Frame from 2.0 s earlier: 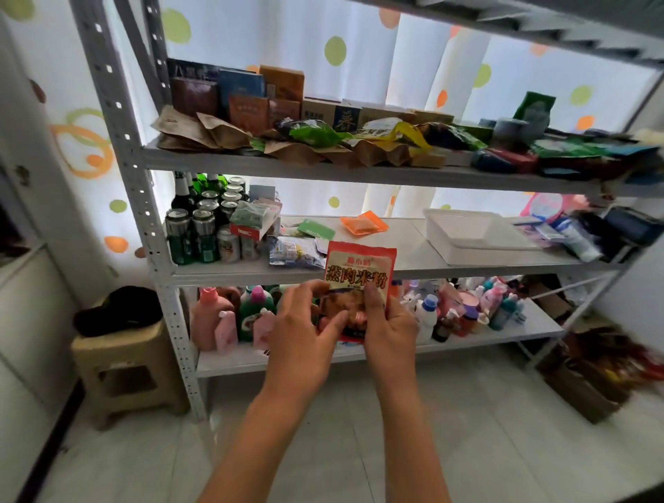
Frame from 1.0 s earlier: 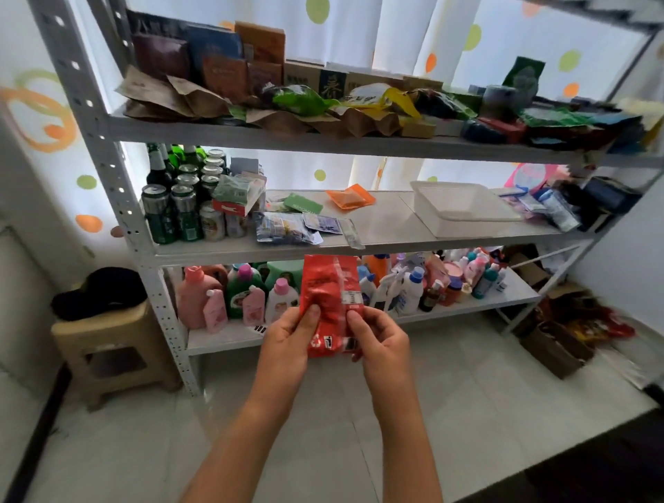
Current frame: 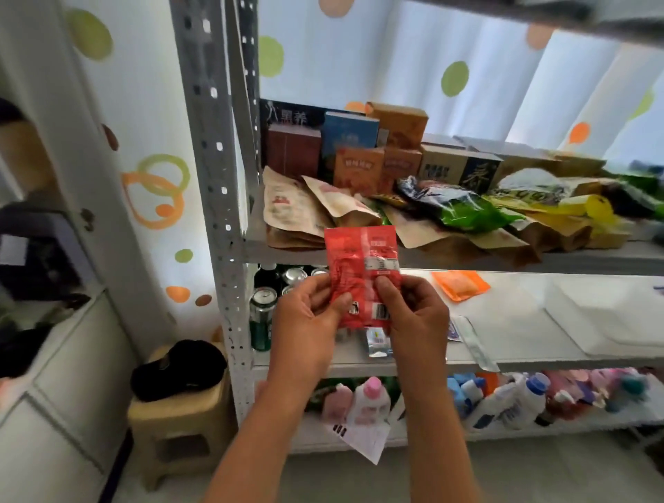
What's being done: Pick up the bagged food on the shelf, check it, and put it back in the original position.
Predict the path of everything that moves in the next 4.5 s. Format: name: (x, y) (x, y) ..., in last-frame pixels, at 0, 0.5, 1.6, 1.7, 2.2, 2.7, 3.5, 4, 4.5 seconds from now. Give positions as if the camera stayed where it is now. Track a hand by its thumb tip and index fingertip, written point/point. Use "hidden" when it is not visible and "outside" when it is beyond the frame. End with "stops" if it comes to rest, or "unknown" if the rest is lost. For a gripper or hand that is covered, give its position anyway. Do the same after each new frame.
red seasoning packet: (362, 275) (337, 173) (314, 197) stops
black and green noodle bag: (453, 205) (453, 205) (427, 189) (427, 192) (435, 189) (486, 149) (533, 157) (448, 292) (415, 445)
left hand: (352, 296)/(347, 274) (327, 181)/(316, 163) (379, 183)/(381, 182) (396, 191)/(398, 190) (421, 213)/(425, 209) (469, 188)/(460, 180) (538, 165)/(508, 140) (449, 330)/(403, 286) outside/(361, 451)
right hand: (380, 280)/(383, 278) (360, 170)/(359, 180) (413, 203)/(448, 186) (416, 212)/(461, 190) (448, 205)/(464, 196) (503, 172)/(496, 174) (563, 170)/(558, 164) (481, 306)/(471, 300) (497, 502)/(471, 451)

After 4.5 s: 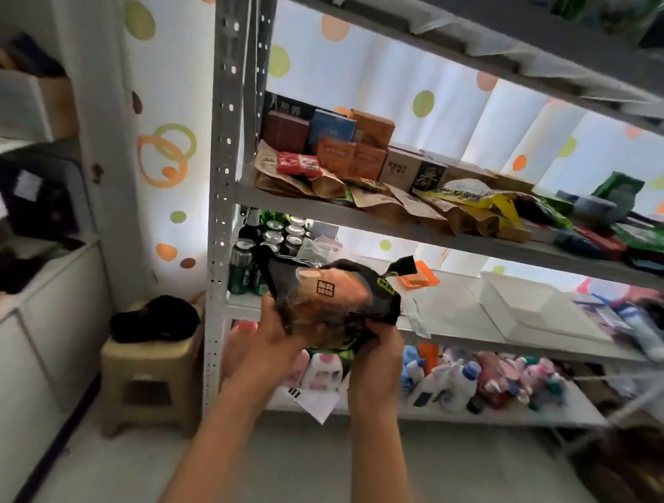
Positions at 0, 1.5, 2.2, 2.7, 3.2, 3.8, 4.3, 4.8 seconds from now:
black and green noodle bag: (330, 301) (506, 369) (637, 433) (647, 398) (592, 329) (527, 305) (505, 317) (509, 308)
left hand: (325, 334)/(295, 301) (534, 419)/(479, 350) (618, 432)/(620, 420) (623, 393)/(630, 397) (578, 320)/(579, 321) (524, 308)/(509, 298) (517, 309)/(504, 300) (507, 318)/(496, 303)
right hand: (367, 316)/(358, 291) (546, 383)/(497, 367) (642, 445)/(648, 426) (654, 413)/(658, 404) (597, 333)/(596, 331) (528, 307)/(524, 308) (505, 315)/(510, 319) (513, 307)/(505, 298)

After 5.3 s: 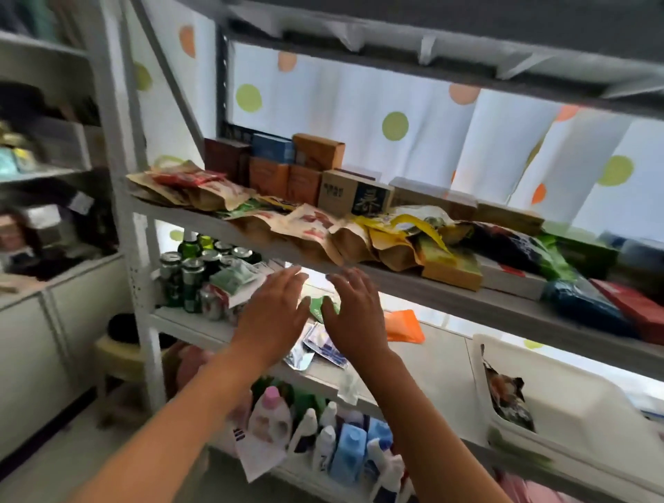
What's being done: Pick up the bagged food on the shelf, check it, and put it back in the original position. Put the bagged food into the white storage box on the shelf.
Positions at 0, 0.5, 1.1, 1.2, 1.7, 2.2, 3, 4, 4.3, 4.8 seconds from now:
yellow seasoning packet: hidden (267, 194) (275, 200) (278, 196) (240, 141) (143, 166) (37, 248) outside outside outside
left hand: (308, 298)/(301, 286) (235, 209)/(235, 184) (224, 192)/(231, 187) (221, 190)/(229, 186) (228, 159)/(226, 167) (121, 165)/(148, 167) (17, 265)/(32, 251) outside outside outside
right hand: (328, 303)/(329, 283) (268, 205)/(270, 187) (277, 200)/(275, 202) (281, 194)/(278, 195) (257, 132)/(246, 134) (164, 190)/(157, 186) (43, 261)/(53, 269) outside outside outside/(4, 310)

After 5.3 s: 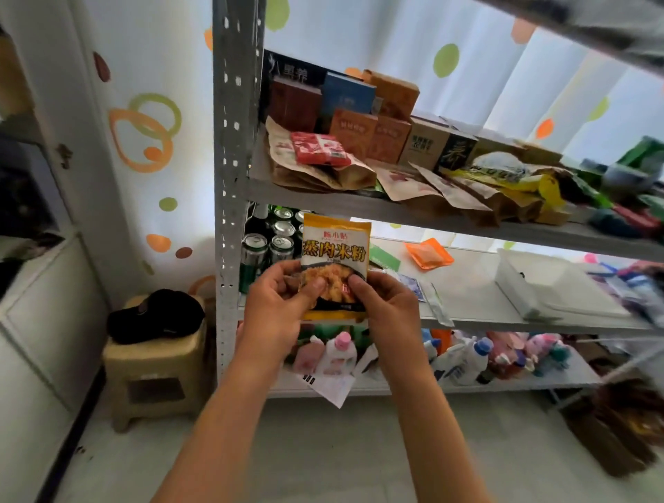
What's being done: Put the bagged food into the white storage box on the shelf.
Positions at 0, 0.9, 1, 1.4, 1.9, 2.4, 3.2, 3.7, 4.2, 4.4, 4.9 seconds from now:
yellow seasoning packet: (334, 267) (334, 131) (331, 142) (340, 145) (326, 143) stops
brown paper snack pouch: (409, 188) (409, 188) (409, 188) (409, 188) (402, 182) (419, 152) (446, 155) (411, 230) (463, 283) (554, 340) outside
left hand: (325, 277)/(311, 264) (346, 153)/(339, 144) (342, 149)/(336, 143) (350, 144)/(338, 141) (385, 175)/(383, 159) (377, 187)/(379, 170) (435, 186)/(414, 180) (391, 306)/(363, 271) (449, 389)/(417, 342) (554, 456)/(511, 395) outside
right hand: (351, 278)/(349, 275) (352, 127)/(349, 153) (351, 133)/(348, 154) (372, 142)/(365, 154) (401, 216)/(404, 183) (427, 166)/(428, 151) (441, 204)/(459, 180) (405, 323)/(409, 289) (486, 372)/(469, 341) (576, 435)/(555, 401) outside

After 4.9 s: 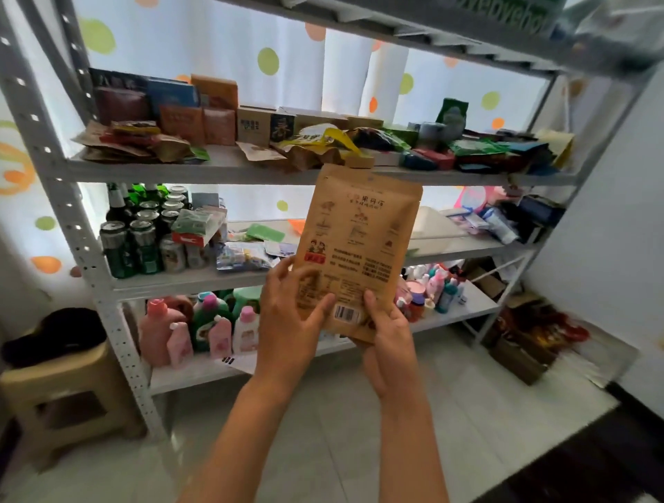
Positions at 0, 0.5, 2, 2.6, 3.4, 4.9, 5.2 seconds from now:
brown paper snack pouch: (355, 249) (414, 276) (291, 247) (208, 156) (220, 151) stops
brown paper snack pouch: (261, 155) (261, 155) (261, 155) (261, 155) (255, 146) (252, 78) (250, 91)
left hand: (335, 296)/(315, 261) (453, 347)/(419, 299) (297, 284)/(265, 251) (206, 165)/(186, 147) (225, 140)/(201, 133) (246, 110)/(252, 128) (248, 117)/(251, 121)
right hand: (367, 295)/(359, 278) (436, 331)/(422, 313) (307, 276)/(322, 254) (227, 164)/(232, 156) (260, 163)/(256, 151) (280, 85)/(281, 77) (274, 118)/(276, 109)

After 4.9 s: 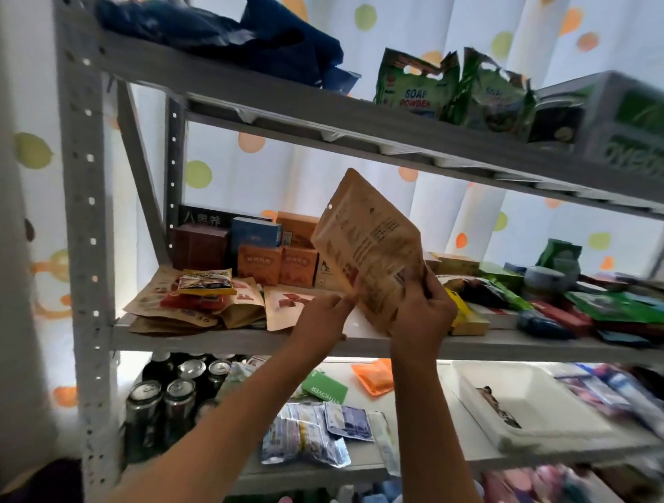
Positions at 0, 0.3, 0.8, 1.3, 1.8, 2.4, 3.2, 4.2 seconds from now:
brown paper snack pouch: (370, 249) (367, 267) (423, 382) outside outside outside outside (358, 363)
left hand: (358, 288)/(358, 308) (367, 309)/(362, 304) (396, 458)/(381, 409) outside outside unknown
right hand: (412, 264)/(414, 253) (402, 310)/(406, 296) (439, 468)/(432, 431) outside outside outside outside (379, 394)/(388, 379)

